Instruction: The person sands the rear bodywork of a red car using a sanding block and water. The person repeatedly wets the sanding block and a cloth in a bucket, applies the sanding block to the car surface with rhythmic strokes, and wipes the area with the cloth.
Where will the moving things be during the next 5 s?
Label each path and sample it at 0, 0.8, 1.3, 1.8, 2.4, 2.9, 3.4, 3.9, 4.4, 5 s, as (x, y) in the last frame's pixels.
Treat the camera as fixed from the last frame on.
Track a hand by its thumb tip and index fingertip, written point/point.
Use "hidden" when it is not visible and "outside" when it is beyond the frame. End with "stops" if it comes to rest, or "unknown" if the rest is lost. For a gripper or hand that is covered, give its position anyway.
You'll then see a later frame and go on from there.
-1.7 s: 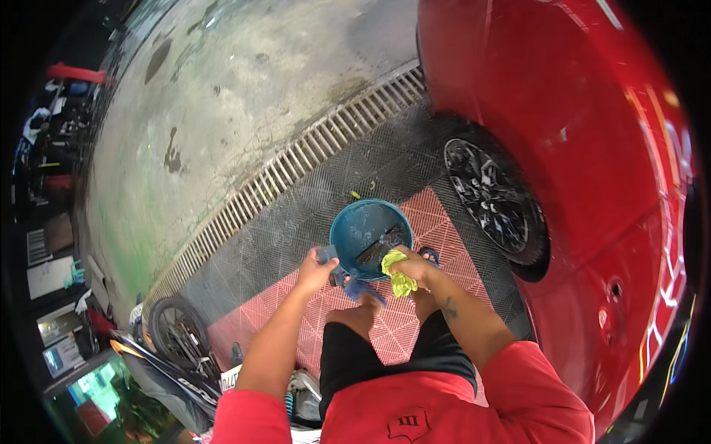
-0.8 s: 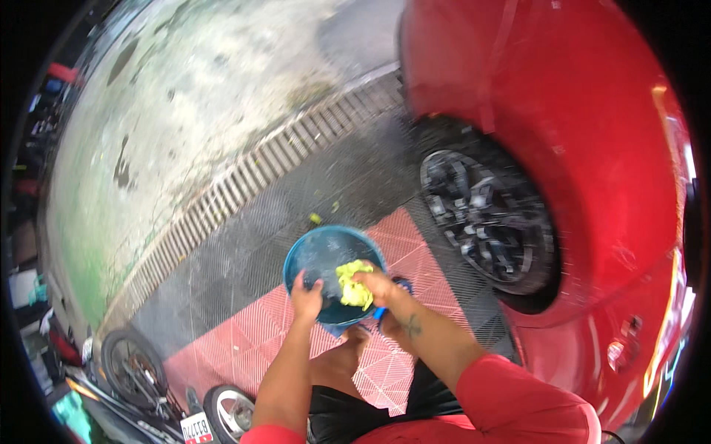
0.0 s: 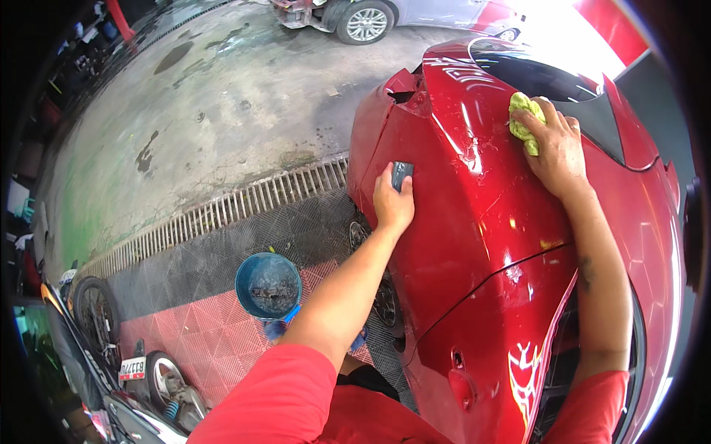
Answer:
dark gray sanding block: (402, 175) (399, 124) (423, 164) (395, 167) (404, 167) (427, 219) (402, 218) (359, 185) (380, 198) (395, 192)
yellow-green cloth: (524, 120) (495, 142) (497, 150) (493, 142) (490, 135) (492, 141) (494, 139) (488, 131) (491, 133) (493, 136)
left hand: (407, 178)/(388, 162) (403, 124)/(388, 114) (427, 171)/(411, 151) (401, 166)/(384, 156) (408, 171)/(391, 157) (431, 224)/(415, 200) (406, 221)/(389, 204) (366, 183)/(359, 180) (382, 200)/(367, 190) (399, 194)/(382, 181)
right hand: (534, 145)/(517, 113) (504, 167)/(488, 133) (507, 174)/(490, 139) (505, 169)/(487, 131) (499, 153)/(484, 125) (500, 159)/(488, 131) (505, 157)/(490, 129) (498, 148)/(483, 121) (502, 151)/(486, 123) (502, 155)/(488, 126)

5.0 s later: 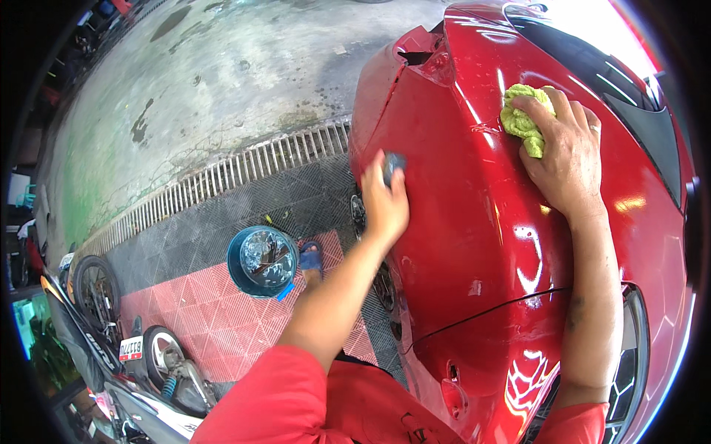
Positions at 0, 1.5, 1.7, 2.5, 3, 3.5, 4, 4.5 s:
dark gray sanding block: (393, 168) (444, 213) (391, 84) (429, 84) (417, 111) (409, 94) (384, 131) (390, 179)
yellow-green cloth: (526, 114) (527, 124) (513, 107) (515, 105) (519, 115) (519, 113) (513, 107) (521, 114)
left hand: (398, 171)/(379, 153) (438, 198)/(422, 167) (411, 111)/(389, 89) (437, 94)/(414, 69) (424, 115)/(401, 93) (413, 101)/(393, 82) (388, 134)/(370, 118) (395, 186)/(376, 166)
right hand: (534, 140)/(520, 101) (532, 148)/(520, 109) (523, 136)/(511, 94) (519, 129)/(509, 93) (522, 141)/(512, 105) (522, 139)/(513, 99) (521, 133)/(507, 94) (532, 138)/(517, 100)

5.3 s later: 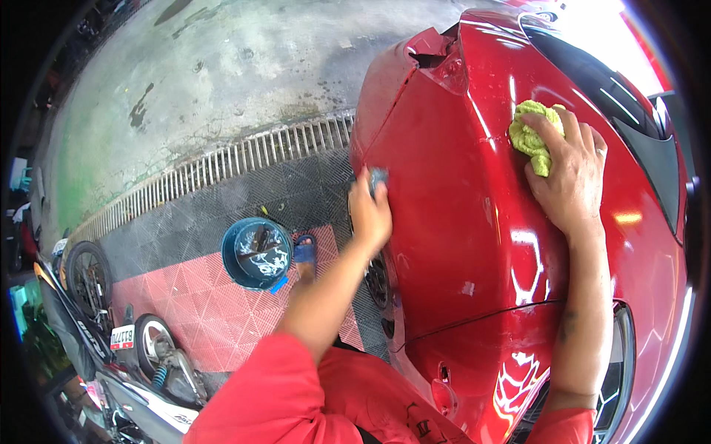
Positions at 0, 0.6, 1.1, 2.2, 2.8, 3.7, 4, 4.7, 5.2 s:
dark gray sanding block: (378, 181) (366, 134) (381, 140) (450, 201) (418, 92) (397, 100) (430, 152) (466, 226) (429, 260)
yellow-green cloth: (534, 131) (521, 121) (525, 123) (523, 125) (515, 118) (520, 122) (527, 125) (524, 132) (534, 130)
left hand: (381, 189)/(367, 174) (369, 137)/(354, 120) (384, 146)/(367, 126) (450, 218)/(438, 180) (424, 100)/(401, 73) (402, 105)/(384, 86) (436, 160)/(419, 124) (468, 237)/(456, 199) (428, 266)/(415, 237)
right hand: (542, 159)/(530, 118) (531, 145)/(518, 106) (530, 152)/(520, 111) (525, 151)/(519, 114) (517, 145)/(510, 107) (521, 148)/(515, 111) (529, 152)/(524, 112) (528, 153)/(522, 119) (534, 148)/(531, 116)

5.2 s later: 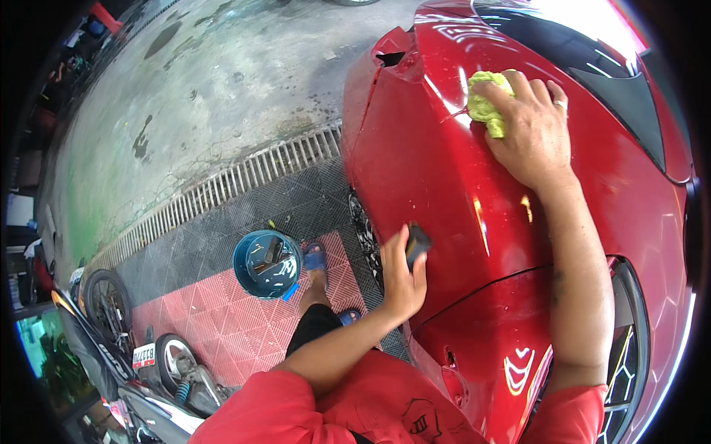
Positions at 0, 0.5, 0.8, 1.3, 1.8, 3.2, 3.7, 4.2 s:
dark gray sanding block: (417, 244) (397, 251) (389, 238) (399, 274) (404, 280) (439, 241) (416, 254) (413, 262)
left hand: (417, 251)/(400, 224) (402, 258)/(383, 236) (394, 243)/(375, 224) (404, 283)/(385, 262) (409, 286)/(391, 263) (444, 252)/(428, 221) (421, 264)/(404, 236) (418, 272)/(398, 244)
right hand: (493, 118)/(482, 87) (506, 115)/(480, 78) (509, 116)/(483, 80) (507, 108)/(481, 73) (496, 119)/(475, 79) (488, 114)/(473, 80) stops

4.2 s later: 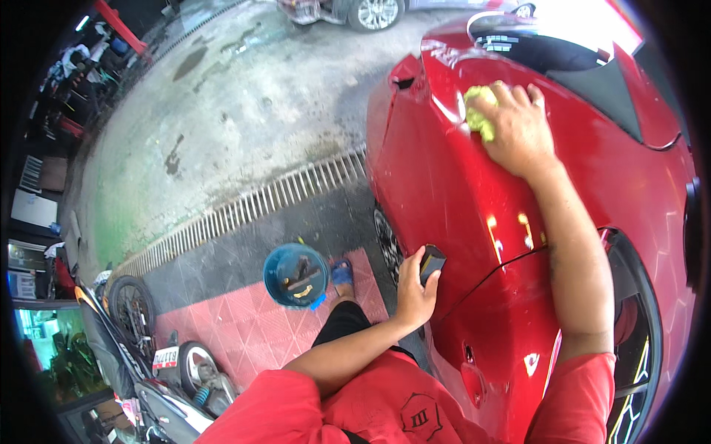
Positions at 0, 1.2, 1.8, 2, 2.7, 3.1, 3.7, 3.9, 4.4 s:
dark gray sanding block: (431, 263) (430, 50) (408, 34) (390, 35) (314, 113) (328, 107) (292, 111) (316, 156) (395, 155)
yellow-green cloth: (480, 111) (467, 55) (431, 40) (405, 38) (320, 101) (358, 93) (357, 92) (426, 86) (475, 106)
left hand: (435, 272)/(417, 248) (415, 4)/(465, 45) (406, 20)/(434, 47) (393, 28)/(413, 49) (314, 102)/(320, 110) (331, 97)/(341, 96) (340, 90)/(343, 88) (422, 86)/(422, 81) (442, 94)/(462, 106)
right hand: (489, 125)/(475, 100) (447, 61)/(489, 25) (388, 39)/(407, 23) (371, 36)/(384, 22) (303, 109)/(322, 121) (331, 88)/(332, 116) (302, 100)/(289, 118) (324, 144)/(319, 161) (397, 140)/(390, 156)

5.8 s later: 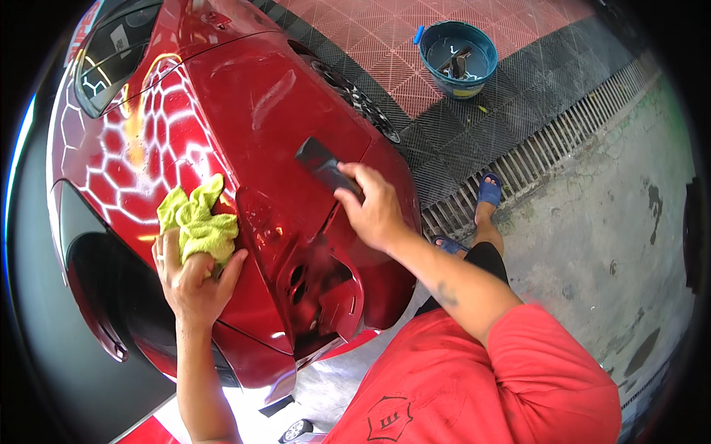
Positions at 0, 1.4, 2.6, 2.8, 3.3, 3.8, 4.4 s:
dark gray sanding block: (328, 169) (326, 172) (373, 119) (329, 165) (373, 117) (307, 199) (304, 198)
left hand: (238, 255)/(205, 271) (236, 268)/(208, 273) (244, 257)/(212, 260) (237, 267)/(207, 271) (250, 255)/(212, 248) (219, 251)/(206, 271) (220, 244)/(203, 267)
right hand: (337, 191)/(341, 170) (339, 184)/(343, 162) (371, 138)/(377, 124) (339, 187)/(343, 166) (375, 135)/(380, 123) (322, 225)/(315, 192) (325, 226)/(310, 194)

